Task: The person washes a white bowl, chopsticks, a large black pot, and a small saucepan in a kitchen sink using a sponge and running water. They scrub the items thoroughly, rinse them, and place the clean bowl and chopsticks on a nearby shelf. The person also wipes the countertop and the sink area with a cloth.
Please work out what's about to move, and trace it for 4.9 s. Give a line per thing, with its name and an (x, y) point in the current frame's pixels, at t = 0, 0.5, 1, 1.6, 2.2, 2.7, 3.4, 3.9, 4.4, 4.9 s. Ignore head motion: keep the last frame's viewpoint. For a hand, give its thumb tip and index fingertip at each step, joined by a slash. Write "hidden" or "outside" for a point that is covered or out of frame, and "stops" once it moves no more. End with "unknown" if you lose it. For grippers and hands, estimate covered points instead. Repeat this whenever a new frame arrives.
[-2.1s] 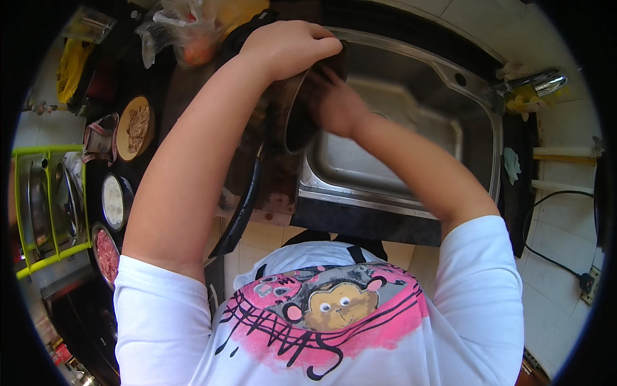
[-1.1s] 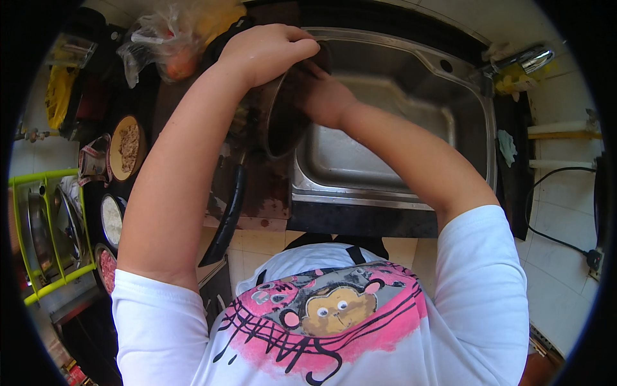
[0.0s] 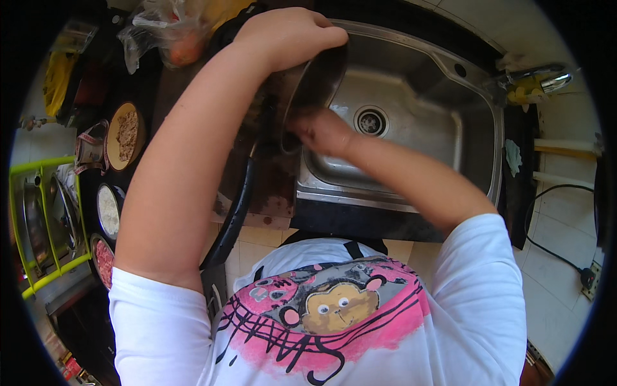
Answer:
small steel saucepan with black handle: (301, 92) (296, 94) (296, 94) (248, 131) (243, 154) (237, 156) (301, 142) (412, 117) (459, 147) (433, 119)
dark steel wool scourer: hidden hidden hidden (250, 172) (299, 146) (323, 123) (304, 97) (451, 140) stops
chrome faucet lever: (494, 84) (494, 84) (494, 84) (494, 84) (494, 84) (494, 84) (494, 84) (500, 94) (497, 98) (497, 98)
left hand: (337, 38)/(327, 28) (332, 36)/(325, 26) (309, 32)/(310, 25) (192, 109)/(186, 85) (231, 257)/(233, 246) (237, 256)/(245, 249) (286, 256)/(293, 240) (391, 204)/(388, 193) (425, 183)/(435, 182) (403, 166)/(402, 161)
right hand: (304, 126)/(288, 121) (310, 91)/(294, 82) (295, 95)/(288, 79) (278, 191)/(260, 177) (293, 164)/(298, 149) (292, 137)/(299, 131) (284, 114)/(305, 110) (490, 101)/(501, 90) (483, 139)/(489, 124) (506, 157)/(514, 148)

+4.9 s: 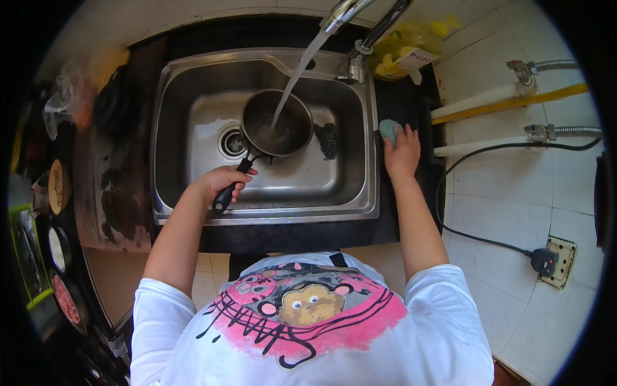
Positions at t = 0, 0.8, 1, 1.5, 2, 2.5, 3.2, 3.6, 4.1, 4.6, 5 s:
small steel saucepan with black handle: (277, 125) (271, 144) stops
light blue dishcloth: (389, 130) (246, 113) (277, 127) (289, 111) (272, 115) (274, 108) (273, 111) (273, 108) (284, 109) (276, 111) (293, 96)
left hand: (249, 180)/(256, 175) (241, 106)/(257, 112) (265, 95)/(263, 93) (272, 107)/(271, 105) (260, 97)/(256, 92) (270, 102)/(269, 96) (267, 106)/(268, 103) (241, 102)/(236, 95) (275, 105)/(280, 96) (278, 89)/(281, 80) (303, 97)/(309, 96)
right hand: (390, 140)/(400, 128) (247, 111)/(255, 105) (275, 104)/(276, 110) (286, 99)/(285, 105) (278, 97)/(285, 92) (275, 101)/(273, 102) (282, 98)/(278, 96) (312, 85)/(304, 86) (290, 99)/(279, 108) (281, 107)/(269, 108) (266, 144)/(267, 135)

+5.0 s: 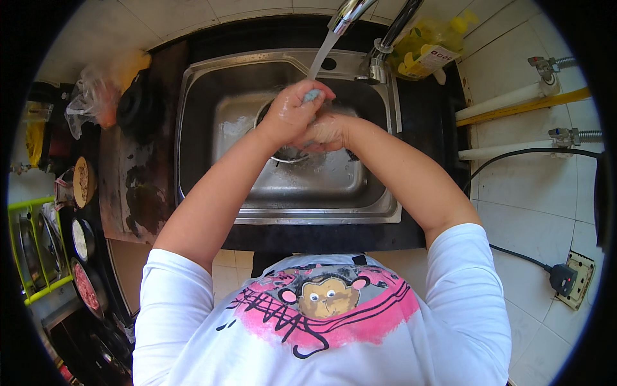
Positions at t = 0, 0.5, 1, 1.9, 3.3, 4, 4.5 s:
light blue dishcloth: (311, 97) (301, 127) (186, 204) (142, 180) (171, 207) (128, 191) (176, 211)
left hand: (322, 98)/(329, 97) (304, 124)/(305, 125) (162, 193)/(151, 186) (156, 178)/(137, 166) (178, 234)/(177, 212) (144, 213)/(138, 194) (208, 245)/(203, 221)
right hand: (287, 146)/(288, 137) (286, 167)/(286, 156) (222, 212)/(230, 205) (212, 190)/(212, 192) (201, 184)/(200, 187) (231, 188)/(229, 189) (285, 194)/(278, 193)

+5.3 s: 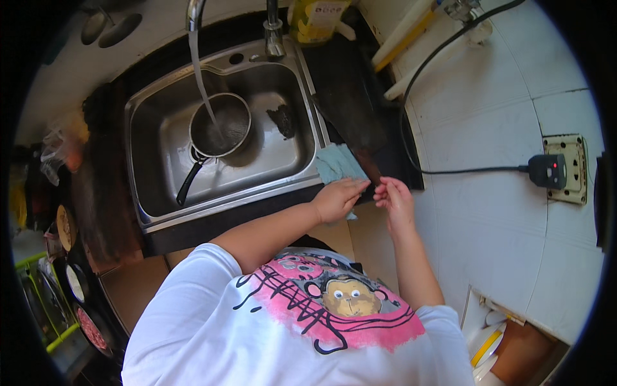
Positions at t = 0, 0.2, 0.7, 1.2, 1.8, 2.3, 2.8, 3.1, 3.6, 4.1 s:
light blue dishcloth: (338, 165) (339, 179) (215, 138) (238, 133) (199, 143) (213, 117) (244, 150) (215, 109) (238, 129) (213, 142)
left hand: (354, 199)/(365, 185) (328, 167)/(341, 160) (200, 146)/(207, 144) (201, 150)/(201, 147) (212, 171)/(214, 168) (211, 171)/(213, 164) (211, 170)/(212, 163) (211, 172)/(211, 164) (217, 141)/(216, 135) (213, 127)/(228, 130)
right hand: (388, 182)/(380, 179) (380, 178)/(372, 176) (273, 142)/(268, 143) (229, 139)/(227, 136) (201, 153)/(204, 146) (209, 122)/(210, 113) (263, 147)/(259, 145) (222, 116)/(221, 113) (243, 148)/(247, 138) (197, 145)/(203, 142)

